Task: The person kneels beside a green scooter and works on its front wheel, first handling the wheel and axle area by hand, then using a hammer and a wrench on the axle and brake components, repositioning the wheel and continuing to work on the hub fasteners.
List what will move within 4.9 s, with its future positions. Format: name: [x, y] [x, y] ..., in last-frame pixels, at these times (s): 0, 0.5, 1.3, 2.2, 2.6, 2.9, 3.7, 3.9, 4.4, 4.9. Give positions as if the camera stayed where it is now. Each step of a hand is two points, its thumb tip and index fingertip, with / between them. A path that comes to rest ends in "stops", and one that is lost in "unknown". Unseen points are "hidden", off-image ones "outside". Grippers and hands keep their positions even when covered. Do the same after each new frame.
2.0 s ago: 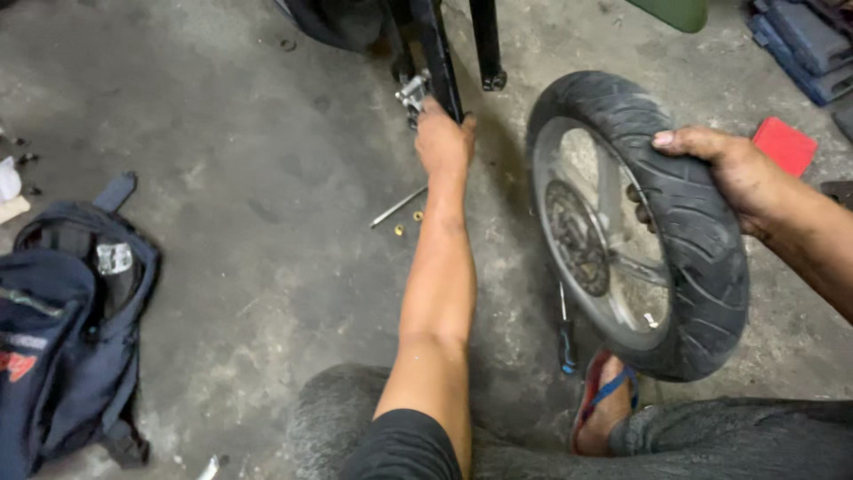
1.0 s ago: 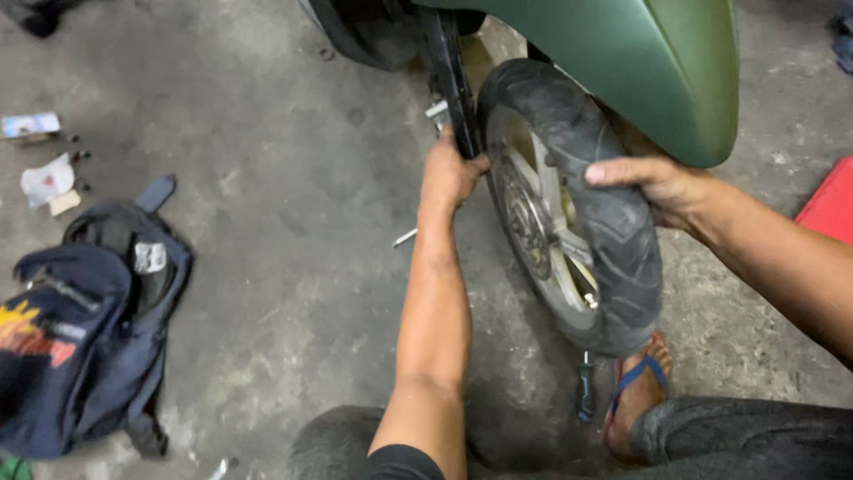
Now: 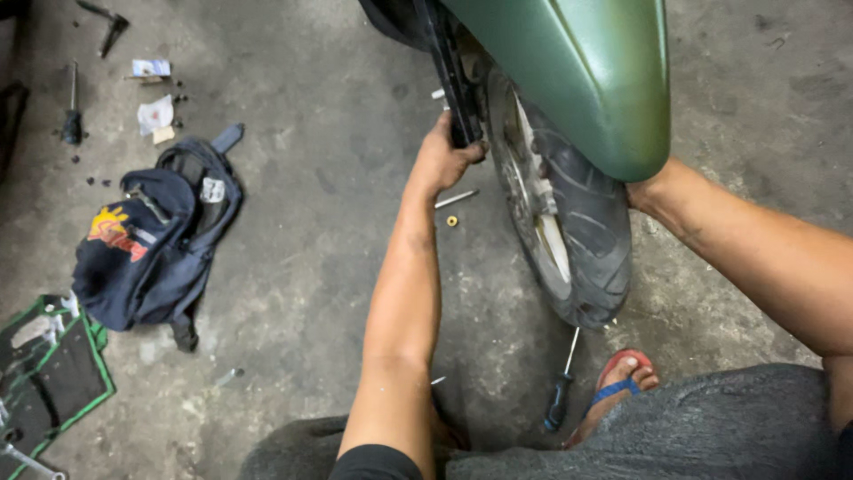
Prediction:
scooter wheel with black tire and brake disc: [557, 200] [561, 193] [560, 168] [556, 159] [558, 161] [560, 192] [601, 132] [604, 132] [591, 140] [564, 209]
green scooter fender and fork assembly: [586, 67] [613, 74] [625, 60] [626, 58] [622, 50] [507, 66] [507, 66] [507, 66] [492, 77] [595, 70]
left hand: [481, 149]/[462, 111] [487, 149]/[467, 114] [489, 145]/[466, 108] [489, 143]/[467, 106] [491, 142]/[469, 128] [472, 165]/[506, 154] [485, 129]/[505, 113] [483, 124]/[499, 109] [495, 70]/[499, 60] [480, 46]/[469, 38]
right hand: [554, 110]/[543, 97] [549, 100]/[538, 94] [558, 57]/[539, 64] [571, 20]/[542, 40] [581, 7]/[540, 35] outside/[560, 33] outside outside outside outside/[610, 12]

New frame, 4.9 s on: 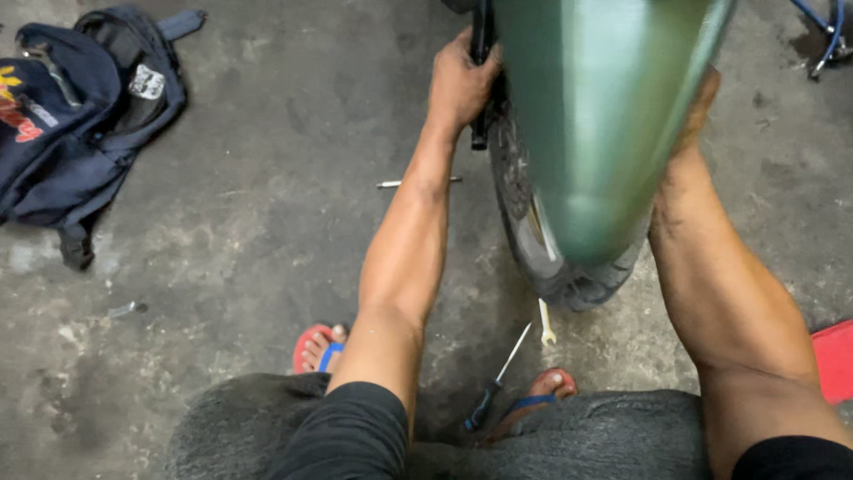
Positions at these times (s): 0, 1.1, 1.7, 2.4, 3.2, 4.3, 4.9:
scooter wheel with black tire and brake disc: [533, 227] [585, 155] [594, 163] [578, 165] [565, 153] [546, 156] [535, 169]
long steel axle bolt: [396, 184] [396, 184] [396, 184] [396, 184] [396, 184] [396, 184] [418, 178]
green scooter fender and fork assembly: [600, 107] [738, 52] [746, 51] [725, 41] [710, 46] [658, 84] [611, 81]
left hand: [505, 43]/[496, 29] [518, 54]/[488, 41] [524, 59]/[482, 37] [520, 53]/[477, 31] [514, 62]/[472, 35] [502, 70]/[471, 45] [409, 179]/[409, 172]
right hand: [659, 54]/[633, 59] [642, 60]/[589, 60] [636, 70]/[597, 75] [619, 71]/[580, 77] [594, 48]/[559, 59] [581, 63]/[551, 74] [612, 58]/[579, 72]

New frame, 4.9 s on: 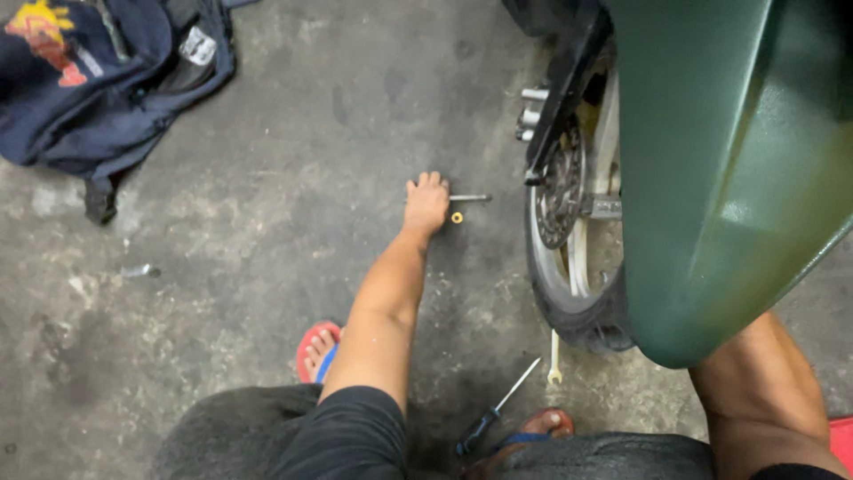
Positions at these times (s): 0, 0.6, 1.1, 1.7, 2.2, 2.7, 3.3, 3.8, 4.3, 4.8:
scooter wheel with black tire and brake disc: [586, 220] [571, 208] [572, 205] [555, 248] [623, 279] [626, 273] [624, 273] [609, 278] [633, 279] [626, 262]
long steel axle bolt: [460, 197] [496, 164] [498, 162] [507, 162] [425, 154] [468, 158] [487, 162] [490, 154] [449, 158] [454, 161]
left hand: [447, 192]/[449, 185] [478, 167]/[477, 159] [481, 153]/[487, 151] [506, 159]/[482, 151] [495, 178]/[480, 166] [542, 155]/[553, 132] [491, 117]/[469, 110] [483, 120]/[455, 137] [516, 171]/[516, 153] [522, 150]/[515, 139]
right hand: [696, 129]/[656, 134] [717, 117]/[677, 126] [728, 119]/[687, 129] [733, 102]/[691, 110] [725, 116]/[689, 111] [703, 110]/[678, 98] [700, 96]/[685, 100] [693, 72]/[666, 67] [731, 65]/[705, 53] [729, 36]/[706, 20]

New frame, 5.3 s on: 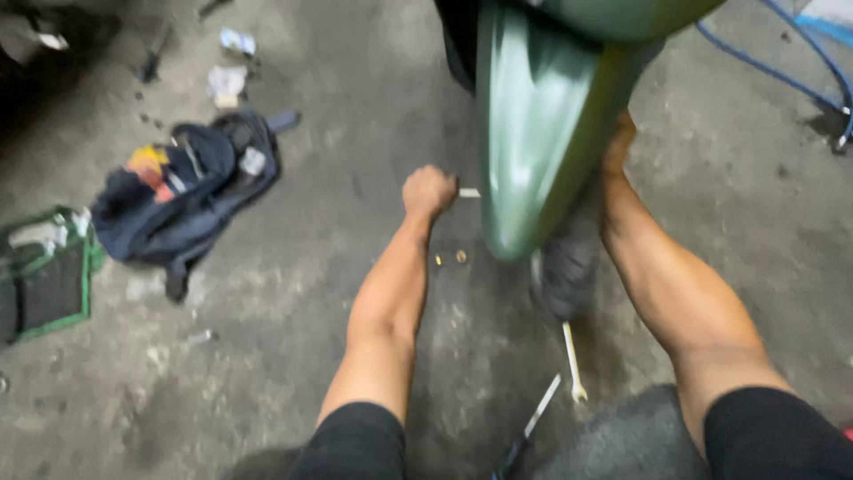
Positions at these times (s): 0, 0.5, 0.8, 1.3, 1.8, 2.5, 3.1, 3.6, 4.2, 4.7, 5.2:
scooter wheel with black tire and brake disc: [570, 260] [577, 257] [584, 231] [584, 231] [584, 231] [569, 210] [590, 268] [595, 244] [597, 228] [595, 225] [585, 231]
long steel axle bolt: [467, 193] [487, 196] [488, 199] [503, 200] [482, 203] [462, 194] stops
green scooter fender and fork assembly: [540, 140] [540, 140] [540, 140] [540, 140] [488, 134] [490, 129] [550, 162] stops
left hand: [460, 174]/[442, 190] [485, 180]/[467, 192] [490, 186]/[474, 196] [493, 178]/[477, 185] [478, 183]/[456, 196] [569, 255]/[536, 220] [525, 282]/[509, 248] [518, 288]/[510, 272] [505, 284]/[499, 268] [505, 287]/[498, 263] [496, 289]/[488, 267]
right hand: [634, 85]/[597, 71] [624, 88]/[593, 78] [683, 164]/[640, 204] [623, 229]/[608, 230] [559, 198]/[560, 190] [564, 186]/[575, 186] [581, 174]/[584, 174] [589, 92]/[574, 90] [579, 72]/[580, 62] [560, 37]/[557, 37] [580, 124]/[587, 126]

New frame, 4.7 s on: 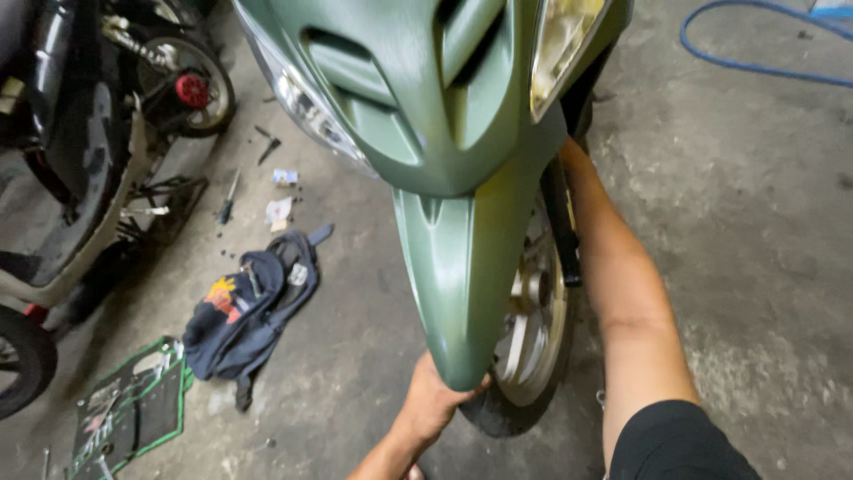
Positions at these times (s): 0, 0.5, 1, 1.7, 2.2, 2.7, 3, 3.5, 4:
scooter wheel with black tire and brake disc: [530, 320] [532, 321] [518, 374] [501, 385] [498, 386] [490, 394] [479, 392] [478, 392] [529, 371]
black speedometer drive with cable: hidden [588, 183] [599, 311] [578, 311] [572, 312] [566, 314] [569, 317] [570, 308] [571, 299]
left hand: [488, 381]/[482, 354] [484, 382]/[478, 357] [505, 367]/[491, 327] [489, 377]/[483, 331] [495, 385]/[483, 336] [489, 410]/[477, 354] [476, 411]/[468, 355] [488, 406]/[477, 349] [491, 404]/[482, 354]
right hand: [522, 115]/[523, 113] [572, 183]/[583, 181] [593, 298]/[594, 285] [580, 289]/[570, 284] [585, 292]/[585, 286] [583, 303]/[571, 297] [585, 312]/[577, 303] [575, 313]/[569, 299] [587, 296]/[564, 285]

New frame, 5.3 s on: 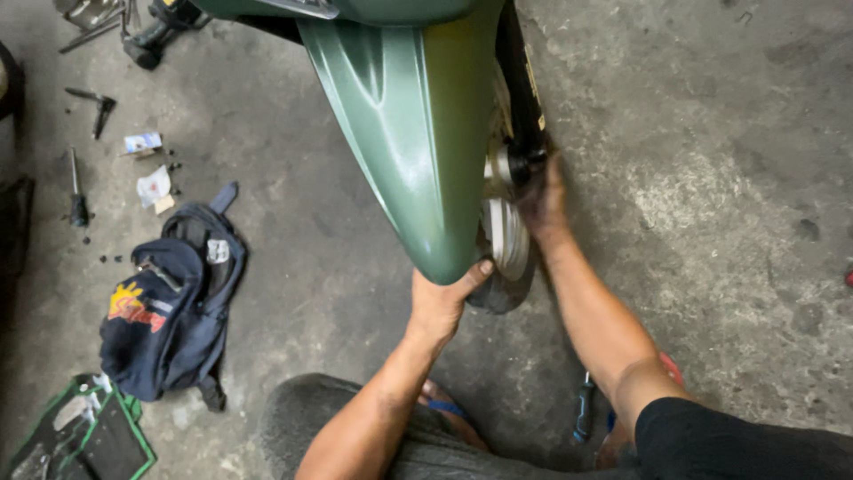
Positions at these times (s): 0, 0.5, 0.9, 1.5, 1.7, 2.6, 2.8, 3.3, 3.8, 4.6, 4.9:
scooter wheel with black tire and brake disc: [504, 220] [495, 206] [497, 201] [507, 207] [513, 224] [547, 246] stops
long steel axle bolt: [392, 191] [392, 191] [392, 191] [392, 191] [392, 191] [405, 197] [414, 196] [436, 194] hidden hidden hidden
green scooter fender and fork assembly: [407, 140] [407, 140] [407, 140] [407, 140] [428, 142] [479, 134] [473, 134] [520, 119] [503, 124] [497, 136] [529, 114]
left hand: [490, 266]/[474, 239] [487, 271]/[460, 227] [502, 269]/[478, 229] [509, 247]/[486, 217] [528, 254]/[502, 225] [377, 157]/[412, 179] [389, 160]/[406, 185] [435, 194]/[415, 208] [426, 212]/[418, 204] [444, 230]/[443, 209] [425, 216]/[427, 219]
right hand: [551, 153]/[528, 129] [521, 171]/[519, 130] [521, 170]/[535, 133] [530, 110]/[514, 116] [515, 124]/[524, 117] [509, 118]/[521, 106] [507, 117]/[525, 105] [507, 124]/[503, 116] [483, 101]/[490, 95] [475, 108]/[485, 105] [486, 84]/[488, 84]

